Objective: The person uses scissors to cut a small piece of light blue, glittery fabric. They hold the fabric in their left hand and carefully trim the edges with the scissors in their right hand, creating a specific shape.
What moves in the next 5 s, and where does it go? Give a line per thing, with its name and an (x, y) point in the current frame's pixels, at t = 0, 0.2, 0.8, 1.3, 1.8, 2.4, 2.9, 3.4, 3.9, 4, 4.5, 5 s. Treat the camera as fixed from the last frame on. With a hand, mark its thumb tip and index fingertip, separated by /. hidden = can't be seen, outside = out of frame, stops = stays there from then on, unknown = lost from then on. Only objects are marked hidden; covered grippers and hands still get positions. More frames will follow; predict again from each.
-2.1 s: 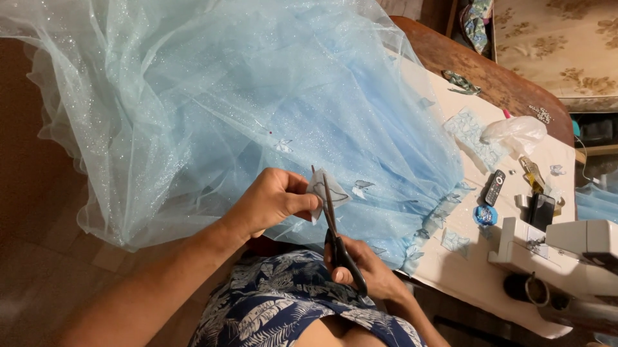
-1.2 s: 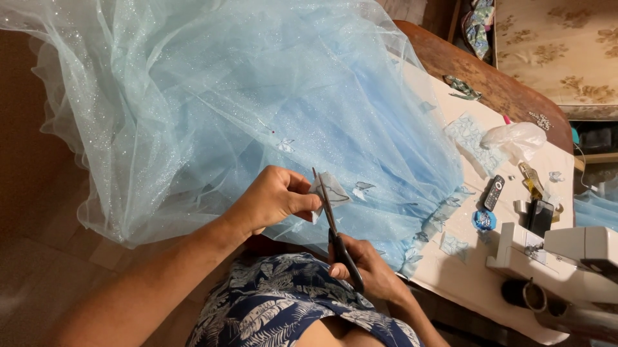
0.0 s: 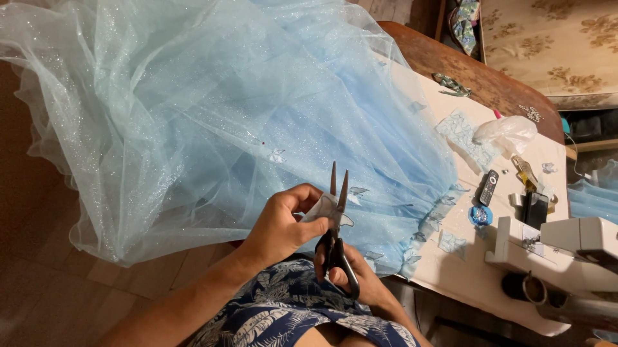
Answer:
black-handled scissors: (335, 231) (335, 232) (332, 229) (349, 219) (357, 172) (308, 248) (306, 246) (309, 244) (311, 244) (309, 244) stops
small light blue fabric butterfly piece: (327, 212) (328, 212) (324, 210) (289, 211) (296, 206) (265, 175) (267, 177) (267, 176) (265, 174) (266, 174) stops
left hand: (332, 222)/(330, 213) (332, 223)/(331, 214) (330, 222)/(329, 210) (294, 226)/(297, 214) (297, 220)/(287, 225) (269, 183)/(267, 187) (268, 185)/(268, 188) (272, 184)/(273, 170) (269, 180)/(273, 172) (270, 182)/(273, 175) (270, 181)/(267, 182) (274, 183)/(277, 171)
right hand: (330, 272)/(319, 265) (330, 271)/(319, 266) (327, 268)/(319, 264) (337, 266)/(327, 248) (311, 207)/(328, 200) (327, 279)/(315, 289) (324, 275)/(313, 288) (326, 273)/(316, 288) (328, 280)/(318, 286) (326, 276)/(317, 287) (323, 271)/(316, 289) (324, 272)/(319, 288)

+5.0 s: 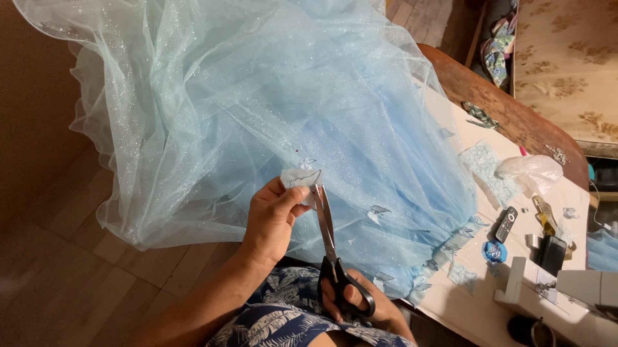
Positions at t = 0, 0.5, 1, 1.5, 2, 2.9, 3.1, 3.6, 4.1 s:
black-handled scissors: (330, 253) (344, 251) (341, 239) (348, 235) (344, 232) (344, 223) (345, 223) (400, 212) (399, 189)
small light blue fabric butterfly piece: (302, 181) (296, 178) (296, 174) (300, 175) (303, 178) (315, 189) (315, 189) (322, 191) (336, 202)
left hand: (305, 190)/(309, 179) (298, 183)/(299, 182) (297, 183)/(301, 177) (300, 185)/(303, 186) (305, 191)/(310, 190) (313, 200)/(322, 195) (314, 199)/(322, 197) (320, 199)/(325, 201) (334, 207)/(329, 207)
right hand: (346, 287)/(335, 302) (332, 291)/(334, 285) (323, 270)/(352, 257) (328, 260)/(360, 253) (328, 261)/(359, 256) (329, 250)/(360, 248) (330, 249)/(361, 248) (373, 238)/(367, 232) (352, 210)/(363, 204)

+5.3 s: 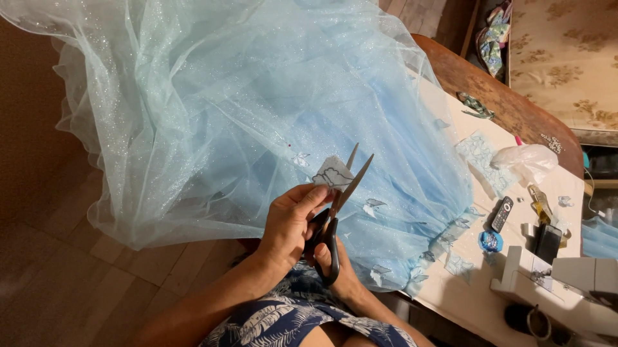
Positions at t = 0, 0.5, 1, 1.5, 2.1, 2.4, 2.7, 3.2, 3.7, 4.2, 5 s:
black-handled scissors: (333, 212) (335, 210) (333, 209) (331, 218) (331, 218) (333, 218) (333, 217) (330, 215) (329, 218) (334, 221) (340, 227)
small light blue fabric butterfly piece: (333, 174) (335, 176) (335, 174) (334, 179) (331, 183) (332, 183) (332, 183) (332, 184) (326, 187) (326, 190) (336, 205)
left hand: (323, 191)/(328, 188) (328, 192)/(332, 190) (325, 186)/(331, 187) (320, 186)/(321, 184) (316, 190)/(317, 189) (316, 189)/(316, 189) (316, 189)/(316, 189) (316, 191)/(315, 191) (309, 184)/(307, 177) (324, 210)/(320, 191) (334, 209)/(338, 193)
right hand: (318, 246)/(304, 241) (319, 244)/(306, 238) (319, 242)/(305, 238) (323, 263)/(315, 251) (330, 262)/(328, 257) (332, 263)/(331, 256) (331, 260)/(333, 251) (327, 259)/(330, 252) (326, 262)/(329, 254) (331, 264)/(322, 257) (335, 269)/(323, 260)

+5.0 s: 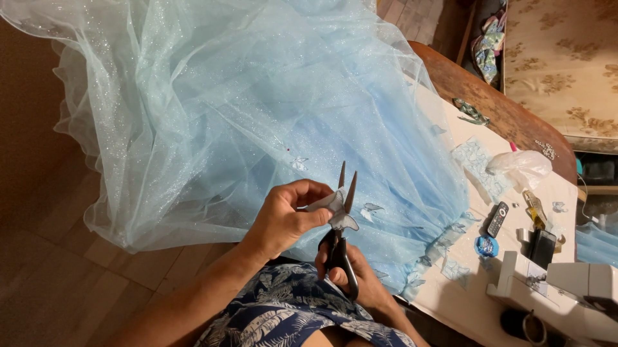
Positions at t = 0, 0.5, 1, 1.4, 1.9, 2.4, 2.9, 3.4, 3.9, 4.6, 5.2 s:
small light blue fabric butterfly piece: (334, 209) (334, 209) (333, 210) (329, 212) (319, 217) (318, 222) (305, 227) (296, 226) (295, 227) (309, 184) (313, 190)
left hand: (331, 213)/(335, 198) (330, 213)/(336, 198) (329, 214)/(333, 196) (327, 199)/(331, 191) (321, 201)/(323, 197) (323, 205)/(323, 202) (317, 207)/(317, 203) (314, 208)/(314, 206) (313, 210)/(312, 208) (304, 196)/(302, 197) (311, 198)/(298, 201)
right hand: (332, 273)/(321, 264) (331, 272)/(319, 260) (330, 271)/(323, 263) (327, 274)/(324, 273) (327, 275)/(327, 275) (326, 272)/(329, 268) (327, 276)/(331, 275) (330, 281)/(333, 274) (335, 280)/(337, 276) (327, 264)/(330, 269) (326, 273)/(324, 266)

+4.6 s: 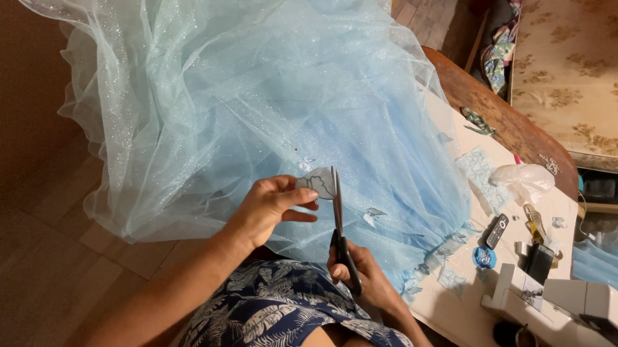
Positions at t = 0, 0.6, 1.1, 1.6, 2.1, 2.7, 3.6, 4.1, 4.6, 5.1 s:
small light blue fabric butterfly piece: (318, 184) (321, 190) (322, 190) (324, 190) (324, 194) (325, 195) (323, 198) (323, 200) (329, 202) (330, 202)
left hand: (312, 196)/(309, 197) (318, 198)/(305, 201) (321, 198)/(305, 202) (320, 196)/(312, 195) (321, 199)/(310, 199) (322, 203)/(313, 203) (324, 204)/(308, 201) (322, 204)/(315, 202) (326, 207)/(318, 204) (328, 207)/(319, 207)
right hand: (331, 266)/(332, 271) (330, 276)/(327, 268) (333, 269)/(327, 266) (334, 272)/(331, 271) (332, 272)/(329, 267) (331, 269)/(328, 267) (328, 266)/(321, 262) (333, 272)/(327, 263) (337, 274)/(324, 263) (329, 266)/(316, 257)

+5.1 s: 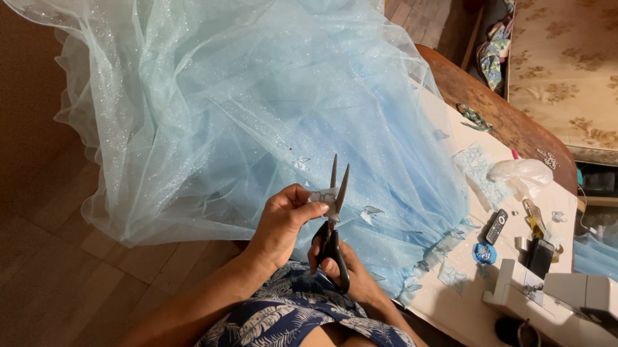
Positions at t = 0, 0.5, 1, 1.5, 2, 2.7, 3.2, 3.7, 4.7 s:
small light blue fabric butterfly piece: (324, 200) (323, 200) (324, 199) (315, 196) (315, 199) (322, 201) (324, 199) (312, 192) (311, 196)
left hand: (323, 206)/(314, 205) (322, 206)/(309, 206) (322, 205)/(311, 205) (319, 196)/(310, 196) (319, 199)/(310, 196) (323, 204)/(314, 202) (324, 203)/(311, 201) (317, 194)/(310, 189) (316, 198)/(307, 195)

